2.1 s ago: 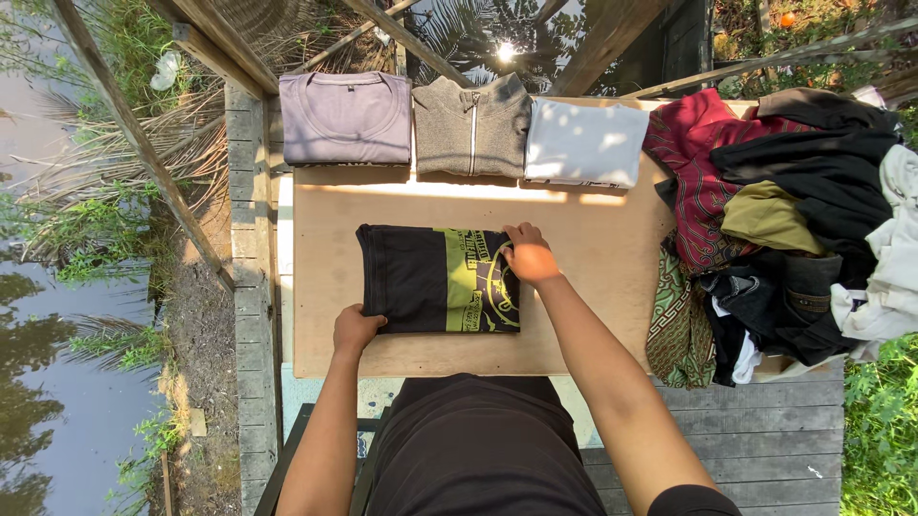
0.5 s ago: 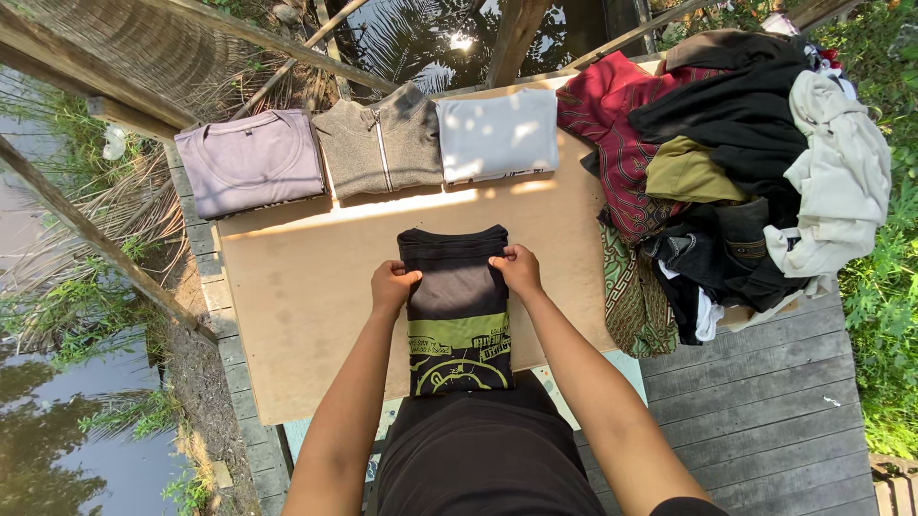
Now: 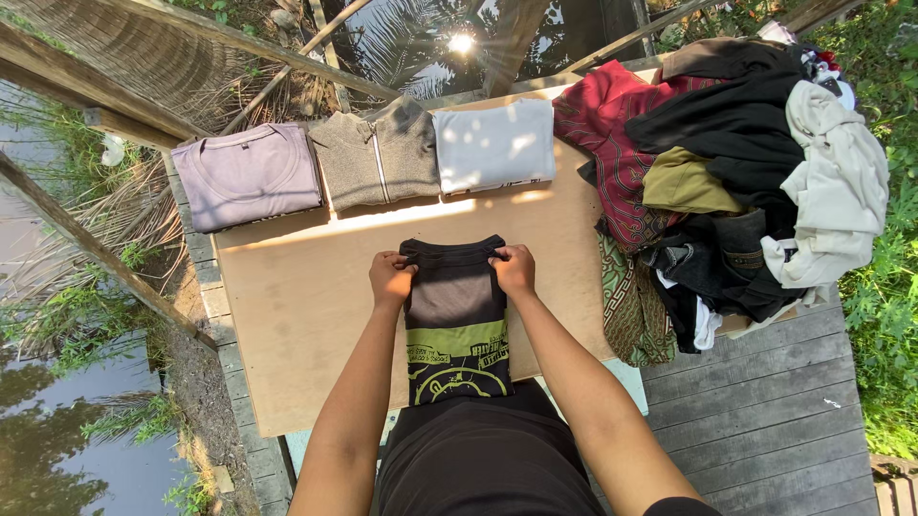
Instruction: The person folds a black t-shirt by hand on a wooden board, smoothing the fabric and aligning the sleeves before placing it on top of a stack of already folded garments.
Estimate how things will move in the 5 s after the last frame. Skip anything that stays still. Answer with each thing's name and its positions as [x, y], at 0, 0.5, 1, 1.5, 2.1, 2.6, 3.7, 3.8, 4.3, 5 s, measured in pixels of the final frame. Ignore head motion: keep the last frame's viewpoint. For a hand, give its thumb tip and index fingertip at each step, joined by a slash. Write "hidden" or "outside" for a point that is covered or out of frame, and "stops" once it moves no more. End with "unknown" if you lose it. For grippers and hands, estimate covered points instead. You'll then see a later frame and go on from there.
black t-shirt with yellow-green print: [456, 318] [458, 316] [438, 269] [450, 341] [450, 307] [449, 304] [446, 300] stops
left hand: [415, 266]/[405, 260] [411, 270]/[403, 264] [368, 301]/[340, 301] [368, 285]/[349, 272] [424, 374]/[411, 369] [412, 378]/[407, 385] [454, 360]/[431, 327] [447, 362]/[422, 331] [456, 328]/[450, 294] [448, 309]/[442, 274]
right hand: [491, 259]/[497, 255] [500, 259]/[499, 251] [517, 274]/[518, 265] [507, 258]/[510, 218] [504, 358]/[510, 357] [508, 359]/[513, 357] [465, 347]/[480, 309] [474, 342]/[491, 306] [455, 324]/[458, 290] [448, 309]/[452, 271]

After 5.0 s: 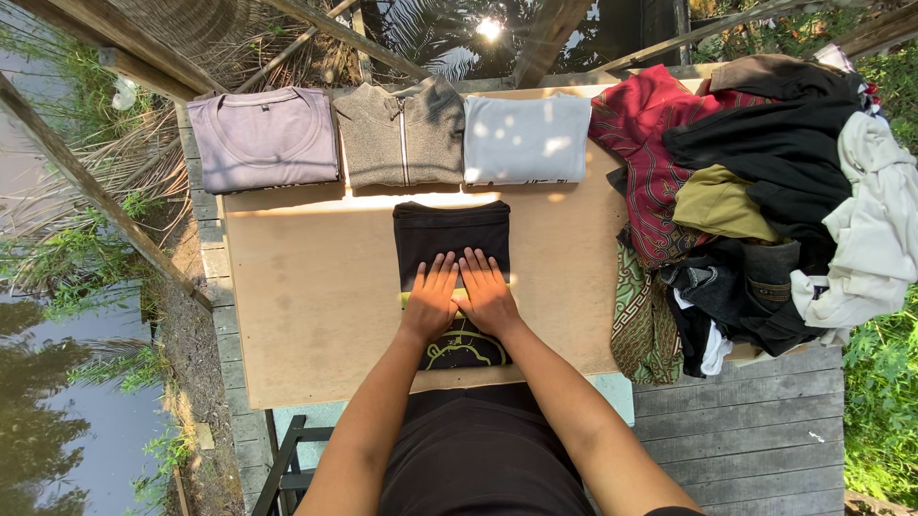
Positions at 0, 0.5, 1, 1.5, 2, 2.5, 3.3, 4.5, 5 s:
black t-shirt with yellow-green print: [453, 284] [455, 285] [454, 283] [453, 282] [452, 292] [452, 305] [454, 336] [457, 294] [456, 297]
left hand: [455, 299]/[453, 263] [439, 283]/[421, 250] [447, 260]/[433, 224] [458, 293]/[453, 261] [438, 367]/[421, 331] [413, 390]/[415, 381] [413, 405]/[410, 403] [403, 256]/[399, 255] [457, 311]/[453, 282]
right hand: [455, 300]/[464, 261] [476, 277]/[495, 240] [468, 255]/[481, 218] [459, 284]/[473, 249] [480, 362]/[489, 324] [505, 389]/[503, 371] [514, 397]/[516, 397] [509, 256]/[516, 248] [463, 312]/[470, 284]

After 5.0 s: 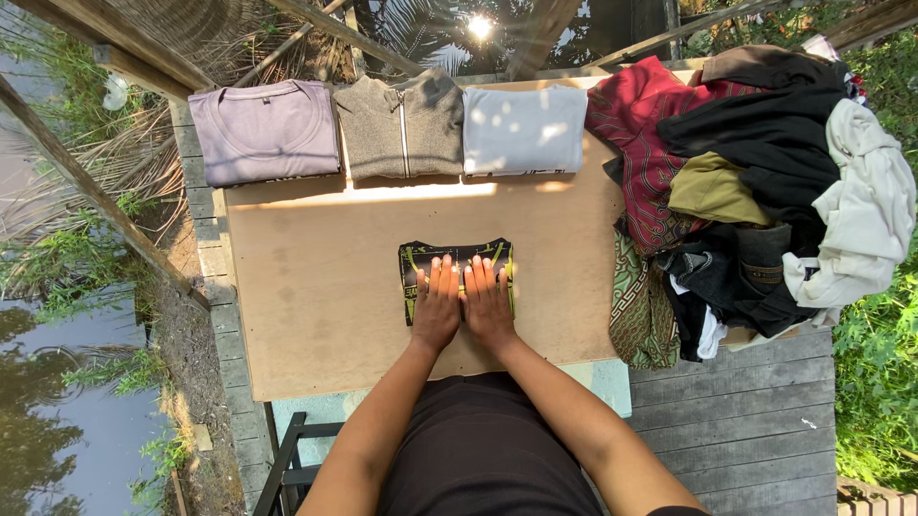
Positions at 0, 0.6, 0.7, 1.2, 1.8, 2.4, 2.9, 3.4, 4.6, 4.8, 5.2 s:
black t-shirt with yellow-green print: [456, 284] [455, 285] [455, 286] [454, 287] [456, 286] [456, 291] [453, 295] [472, 307] stops
left hand: [458, 298]/[453, 269] [461, 305]/[446, 271] [462, 303]/[449, 270] [445, 306]/[431, 273] [456, 317]/[451, 281] [418, 323]/[403, 303] [417, 304]/[407, 309] [447, 334]/[445, 300] [430, 305]/[431, 295] [421, 294]/[415, 286] [427, 270]/[422, 263]
right hand: [463, 299]/[469, 271] [460, 304]/[470, 270] [461, 301]/[468, 267] [462, 295]/[480, 260] [456, 315]/[467, 281] [508, 318]/[530, 286] [465, 323]/[478, 295] [427, 322]/[452, 301] [517, 296]/[515, 291] [515, 299]/[525, 290] [520, 275]/[525, 275]

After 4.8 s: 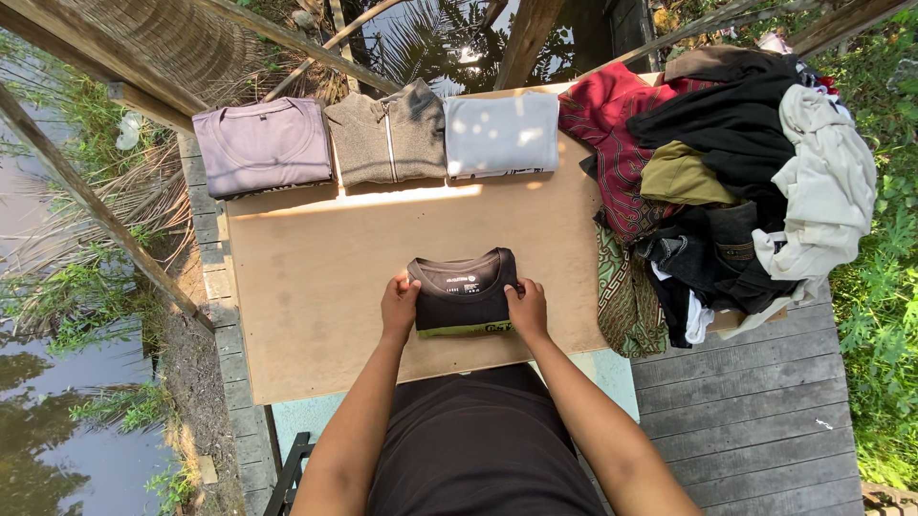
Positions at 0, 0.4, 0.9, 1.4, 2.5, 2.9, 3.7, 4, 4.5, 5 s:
black t-shirt with yellow-green print: [463, 294] [468, 291] [468, 285] [466, 287] [468, 297] [470, 301] [392, 270] [335, 236] [291, 174] [289, 172]
left hand: [418, 284]/[412, 277] [423, 261]/[418, 256] [430, 268]/[426, 255] [459, 307]/[455, 273] [421, 301]/[420, 308] [428, 305]/[425, 308] [339, 277]/[341, 264] [277, 244]/[280, 230] [238, 183]/[241, 171] [231, 174]/[235, 174]
right hand: [508, 285]/[518, 278] [512, 264]/[518, 264] [483, 291]/[495, 261] [462, 305]/[469, 272] [515, 295]/[522, 298] [512, 296]/[518, 311] [445, 257]/[438, 244] [390, 224]/[389, 210] [343, 163]/[340, 148] [338, 156]/[342, 145]

